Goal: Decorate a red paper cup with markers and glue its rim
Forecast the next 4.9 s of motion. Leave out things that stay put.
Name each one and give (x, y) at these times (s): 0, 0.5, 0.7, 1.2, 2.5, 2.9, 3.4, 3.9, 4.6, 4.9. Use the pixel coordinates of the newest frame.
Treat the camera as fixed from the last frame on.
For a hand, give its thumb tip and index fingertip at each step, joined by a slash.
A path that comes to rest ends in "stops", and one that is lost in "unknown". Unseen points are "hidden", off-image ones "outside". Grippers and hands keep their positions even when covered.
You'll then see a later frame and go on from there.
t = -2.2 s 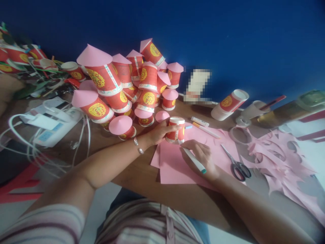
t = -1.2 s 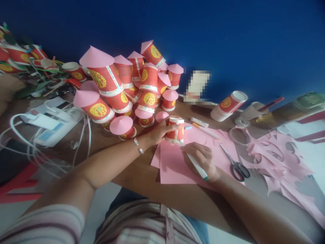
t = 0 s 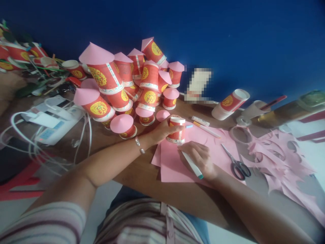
left hand: (185, 128)/(181, 122) (181, 122)/(183, 119) (183, 124)/(184, 121) (183, 121)/(184, 121) (184, 126)/(186, 123) stops
right hand: (181, 151)/(178, 150) (183, 153)/(177, 148) (184, 155)/(176, 149) (180, 155)/(178, 152) (183, 151)/(181, 150) (182, 150)/(180, 150) (184, 152)/(181, 152) (185, 149)/(182, 148) stops

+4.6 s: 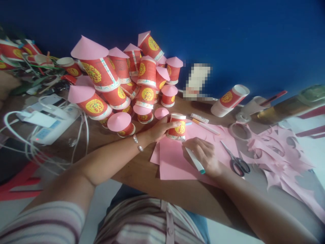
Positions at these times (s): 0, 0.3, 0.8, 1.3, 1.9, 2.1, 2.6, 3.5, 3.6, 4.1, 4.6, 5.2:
left hand: (183, 123)/(186, 121) (183, 123)/(185, 120) (182, 123)/(184, 119) (182, 123)/(184, 118) (182, 123)/(183, 118) (181, 123)/(183, 118) (178, 120)/(180, 112) (183, 122)/(182, 120) stops

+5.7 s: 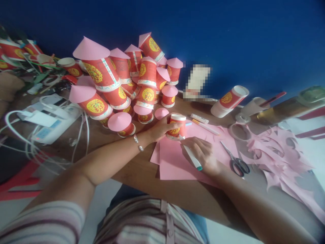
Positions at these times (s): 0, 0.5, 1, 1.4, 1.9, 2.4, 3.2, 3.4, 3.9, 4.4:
left hand: (182, 125)/(181, 120) (182, 123)/(181, 121) (182, 122)/(182, 120) (181, 122)/(181, 120) (182, 122)/(181, 120) (180, 121)/(182, 115) (179, 120)/(181, 115) (177, 119)/(180, 115) (181, 121)/(181, 114) (178, 119)/(181, 115)

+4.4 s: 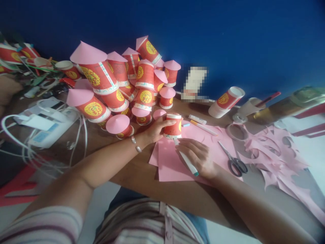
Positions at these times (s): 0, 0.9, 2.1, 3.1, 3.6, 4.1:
white marker with green end: (188, 163) (191, 161) (188, 148) (187, 146) (191, 146) (194, 144)
left hand: (176, 121)/(179, 117) (179, 131)/(185, 121) unknown
right hand: (184, 152)/(176, 148) (182, 150)/(177, 146) (181, 137)/(177, 136) (182, 135)/(178, 136) (186, 134)/(183, 136) (188, 133)/(185, 134)

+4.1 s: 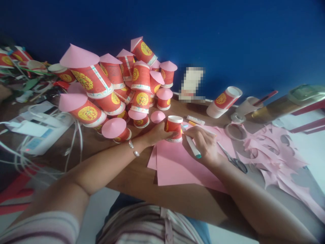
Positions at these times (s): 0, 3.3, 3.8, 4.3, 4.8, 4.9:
white marker with green end: (192, 146) (186, 151) (185, 153) (185, 153) (189, 151) (189, 150)
right hand: (187, 136)/(183, 136) (181, 140)/(178, 142) (180, 143)/(176, 143) (180, 141)/(177, 144) (183, 139)/(181, 142) (184, 139)/(181, 142)

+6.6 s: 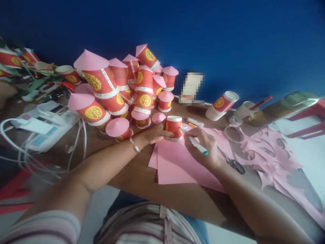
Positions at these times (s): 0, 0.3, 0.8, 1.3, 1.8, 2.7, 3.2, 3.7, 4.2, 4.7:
white marker with green end: (198, 145) (198, 147) (188, 154) (189, 152) (193, 147) (194, 150) (193, 149) (192, 151) (194, 150) (195, 150)
left hand: (176, 136)/(180, 130) (176, 136)/(179, 130) (182, 141)/(184, 129) (181, 139)/(180, 133) stops
right hand: (188, 135)/(187, 139) (188, 136)/(186, 139) (183, 142)/(178, 144) (182, 140)/(180, 142) (187, 137)/(185, 141) stops

